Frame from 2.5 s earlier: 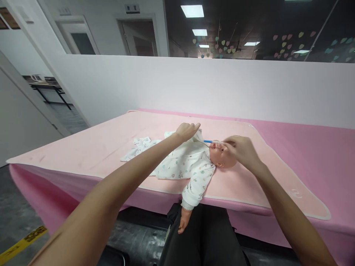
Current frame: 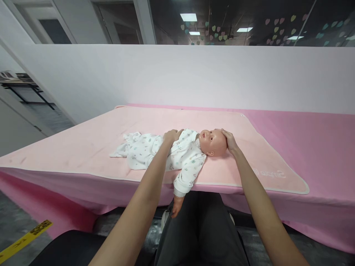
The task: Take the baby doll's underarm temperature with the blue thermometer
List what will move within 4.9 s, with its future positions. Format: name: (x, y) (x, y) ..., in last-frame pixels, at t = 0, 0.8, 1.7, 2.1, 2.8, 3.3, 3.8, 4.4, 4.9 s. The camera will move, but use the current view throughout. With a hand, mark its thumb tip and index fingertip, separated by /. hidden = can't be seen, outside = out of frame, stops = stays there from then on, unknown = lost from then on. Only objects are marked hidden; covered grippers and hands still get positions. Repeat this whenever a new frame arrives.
left hand: (183, 130)/(179, 136) (180, 129)/(179, 135) (174, 131)/(176, 132) stops
right hand: (221, 129)/(215, 130) (231, 125)/(222, 127) (229, 125)/(220, 128) (223, 127)/(216, 131) (227, 127)/(220, 131) (221, 129)/(214, 135) (224, 129)/(218, 130) (239, 126)/(228, 126) (233, 127)/(224, 128)

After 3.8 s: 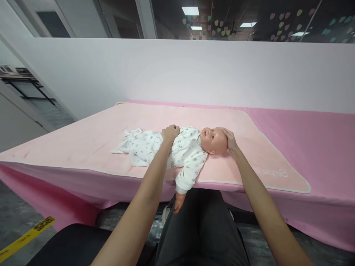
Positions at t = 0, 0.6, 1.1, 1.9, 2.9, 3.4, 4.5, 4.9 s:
right hand: (226, 127)/(220, 128) (242, 124)/(231, 124) (236, 125)/(227, 126) (237, 125)/(228, 128) (222, 129)/(217, 130) (239, 123)/(230, 124) (224, 127)/(219, 130) (226, 126)/(222, 130)

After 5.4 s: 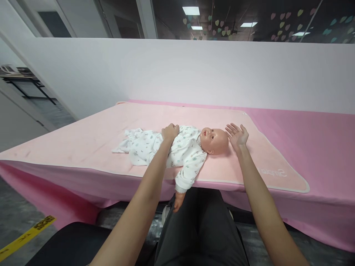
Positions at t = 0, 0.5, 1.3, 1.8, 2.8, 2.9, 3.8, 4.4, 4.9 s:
blue-tipped thermometer: hidden hidden hidden hidden hidden hidden (187, 117) (178, 116) (183, 122)
left hand: (176, 126)/(176, 129) (176, 127)/(176, 129) (177, 125)/(178, 129) (181, 126)/(184, 125) (188, 131)/(189, 129) (184, 128)/(185, 126) (189, 131)/(190, 132) (194, 140)/(195, 137) (193, 137)/(193, 135)
right hand: (239, 124)/(231, 124) (227, 124)/(219, 130) (224, 126)/(218, 131) (224, 126)/(219, 129) (197, 142)/(195, 148) (195, 140)/(193, 144) (205, 109)/(200, 113) (201, 110)/(195, 112) (202, 115)/(196, 117)

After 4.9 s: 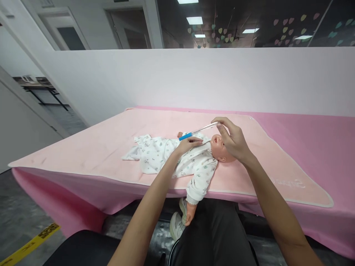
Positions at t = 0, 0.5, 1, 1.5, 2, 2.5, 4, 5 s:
blue-tipped thermometer: (197, 131) (202, 145) (243, 170) (235, 171) stops
left hand: (203, 144)/(202, 142) (202, 148)/(203, 147) (199, 144)/(202, 143) (198, 141)/(199, 142) (198, 141)/(198, 140) (201, 145)/(201, 145) (199, 147)/(196, 143) (192, 142)/(194, 141)
right hand: (218, 125)/(210, 125) (222, 138)/(213, 135) (260, 175)/(253, 169) (244, 177)/(236, 165) (202, 148)/(197, 145) (201, 148)/(199, 144) (201, 150)/(198, 147) (196, 154)/(190, 147)

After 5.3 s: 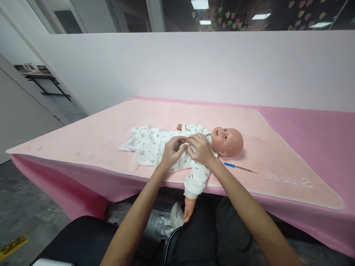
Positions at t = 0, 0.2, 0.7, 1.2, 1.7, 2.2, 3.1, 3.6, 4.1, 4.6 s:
left hand: (186, 145)/(187, 140) (187, 149)/(189, 142) (187, 148)/(190, 143) (186, 148)/(189, 143) (186, 147)/(186, 142) (183, 145)/(184, 146) (171, 153)/(173, 149) (171, 152)/(174, 150) (171, 151)/(175, 149) (169, 150)/(168, 144)
right hand: (189, 146)/(186, 145) (192, 146)/(189, 146) (191, 145)/(189, 146) (191, 144)/(189, 145) (190, 144)/(189, 145) (191, 143)/(189, 145) (193, 142)/(189, 143) (180, 150)/(177, 152) (178, 152)/(175, 151) (178, 149)/(176, 151)

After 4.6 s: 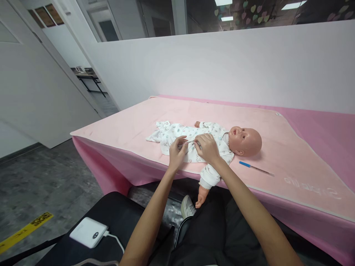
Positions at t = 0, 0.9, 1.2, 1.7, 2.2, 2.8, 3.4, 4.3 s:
left hand: (188, 143)/(187, 138) (192, 144)/(193, 141) (192, 144)/(193, 142) (191, 145)/(193, 142) (192, 146)/(193, 143) (189, 146)/(190, 148) (192, 146)/(193, 145) (182, 149)/(185, 142)
right hand: (196, 142)/(194, 144) (195, 141)/(194, 142) (195, 141)/(193, 141) (196, 142)/(194, 143) (197, 143)/(193, 143) (197, 141)/(194, 142) (201, 141)/(197, 141) (266, 157)/(265, 158)

